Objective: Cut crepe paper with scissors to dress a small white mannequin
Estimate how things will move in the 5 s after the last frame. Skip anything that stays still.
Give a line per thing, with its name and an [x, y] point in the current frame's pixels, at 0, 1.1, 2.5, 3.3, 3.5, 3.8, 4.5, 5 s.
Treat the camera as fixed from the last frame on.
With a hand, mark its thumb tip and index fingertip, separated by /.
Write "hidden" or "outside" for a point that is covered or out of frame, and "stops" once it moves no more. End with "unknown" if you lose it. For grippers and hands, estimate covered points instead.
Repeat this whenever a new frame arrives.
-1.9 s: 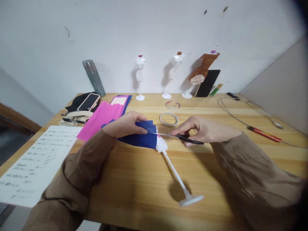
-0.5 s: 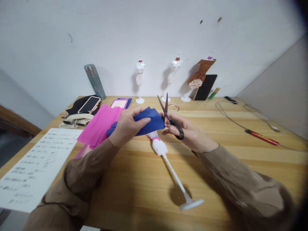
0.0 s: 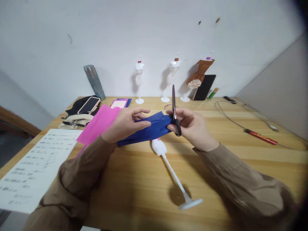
blue crepe paper sheet: [146, 131] [149, 136] [161, 159] [156, 145] [156, 144] [153, 143] [146, 144] [139, 140]
black-handled scissors: [175, 114] [183, 105] [181, 121] [182, 108] [180, 110] [188, 106] [180, 113] [190, 124]
left hand: [151, 124]/[151, 112] [157, 124]/[155, 122] [176, 149]/[173, 156] [168, 138]/[169, 128] [164, 127]/[169, 129] [164, 132]/[163, 128] [162, 130]/[160, 123] [155, 120]/[151, 119]
right hand: [165, 129]/[167, 114] [179, 109]/[176, 102] [165, 141]/[163, 119] [174, 118]/[172, 105] [174, 119]/[169, 109] [191, 109]/[172, 105] [180, 122]/[168, 113] [195, 140]/[178, 126]

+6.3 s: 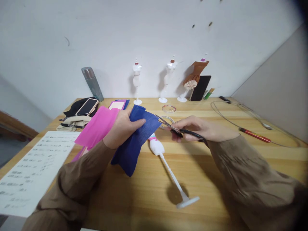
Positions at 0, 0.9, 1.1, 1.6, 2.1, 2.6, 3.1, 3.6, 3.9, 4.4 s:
black-handled scissors: [177, 130] [170, 129] stops
right hand: [183, 140]/[171, 140] [177, 136]/[161, 135] [177, 135]/[160, 134] [173, 139]/[159, 134] [176, 138]/[159, 132] [176, 138]/[160, 135] [175, 140]/[160, 135] [177, 140]/[162, 134] [175, 141]/[161, 136] [174, 141]/[160, 135]

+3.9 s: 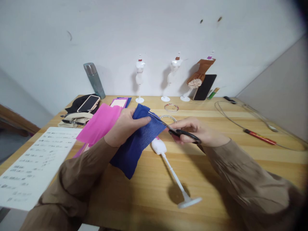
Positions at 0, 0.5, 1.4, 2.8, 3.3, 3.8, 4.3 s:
blue crepe paper sheet: [136, 141] [136, 142] [138, 143] [127, 139] [126, 144] [136, 148] [140, 154]
left hand: [155, 119]/[150, 122] [155, 119]/[150, 121] [158, 121]/[154, 121] [149, 115]/[147, 119] [150, 118]/[148, 122] [161, 125]/[157, 126] [162, 121]/[156, 127]
right hand: [179, 140]/[164, 135] [179, 140]/[163, 134] [181, 138]/[167, 136] [176, 134]/[176, 127] [176, 138]/[175, 137] [161, 124]/[158, 123] [164, 125]/[166, 127]

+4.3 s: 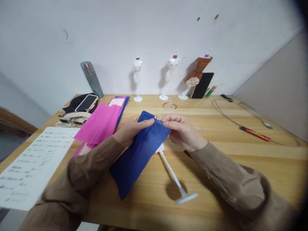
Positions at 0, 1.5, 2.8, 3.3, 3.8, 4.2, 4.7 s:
blue crepe paper sheet: [138, 152] [137, 157] [136, 160] [108, 133] [104, 131] [101, 130] [101, 130]
thin blue crepe paper strip: hidden hidden [164, 118] [159, 120] [157, 126] [154, 129] [157, 130]
left hand: [159, 120]/[154, 125] [161, 126]/[155, 127] [143, 109]/[140, 113] [112, 102]/[107, 101] unknown
right hand: [161, 123]/[163, 125] [159, 127]/[162, 130] [161, 116]/[169, 124] [159, 119]/[164, 123] [155, 128]/[158, 128] [153, 132]/[156, 131] [156, 131]/[159, 131]

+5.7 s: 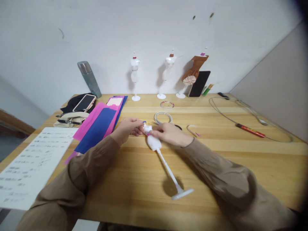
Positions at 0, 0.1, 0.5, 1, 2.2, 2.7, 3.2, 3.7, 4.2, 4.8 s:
small white mannequin with pink waistband: [154, 142] [154, 142] [156, 124] [155, 127] [149, 153] stops
thin blue crepe paper strip: [144, 122] [143, 123] [135, 106] [135, 103] [145, 122] [148, 126] [145, 127] [139, 131] [136, 132] [136, 134]
left hand: [147, 123]/[143, 127] [146, 124]/[143, 127] [137, 106]/[136, 111] [137, 104]/[136, 109] [149, 124]/[143, 127] [149, 126]/[144, 130] [143, 126]/[142, 131] [137, 126]/[137, 129] [139, 131]/[138, 131] [133, 137]/[129, 139]
right hand: [148, 132]/[160, 137] [148, 139]/[158, 140] [151, 124]/[159, 121] [150, 130]/[158, 123] [156, 119]/[152, 116] [149, 127]/[151, 130] [146, 129]/[149, 130] [140, 132]/[143, 134] [139, 131]/[141, 134] [140, 133]/[141, 136]

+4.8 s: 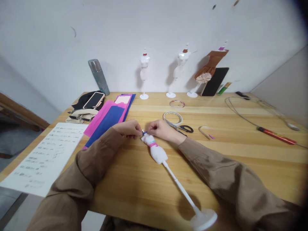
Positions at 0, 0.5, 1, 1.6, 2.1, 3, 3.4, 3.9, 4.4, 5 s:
small white mannequin with pink waistband: [157, 153] [158, 153] [162, 135] [176, 143] [167, 140] [181, 143] [178, 145] [175, 157] [178, 159] [178, 159]
thin blue crepe paper strip: [144, 133] [145, 134] [156, 112] [172, 110] [174, 124] [174, 108] [172, 109] [170, 114] [172, 118] [171, 121]
left hand: [141, 136]/[137, 138] [145, 141]/[141, 141] [156, 120]/[149, 120] [169, 119]/[162, 111] [171, 121]/[164, 110] [183, 118]/[179, 111] [170, 104]/[181, 109] [161, 108]/[173, 117] [169, 102]/[184, 114] [170, 110]/[177, 117]
right hand: [148, 132]/[150, 135] [149, 134]/[151, 136] [160, 114]/[160, 117] [180, 107]/[177, 111] [184, 114]/[179, 121] [180, 107]/[185, 113] [178, 109]/[185, 116] [178, 110]/[183, 118] [176, 118]/[182, 126] [175, 120]/[184, 129]

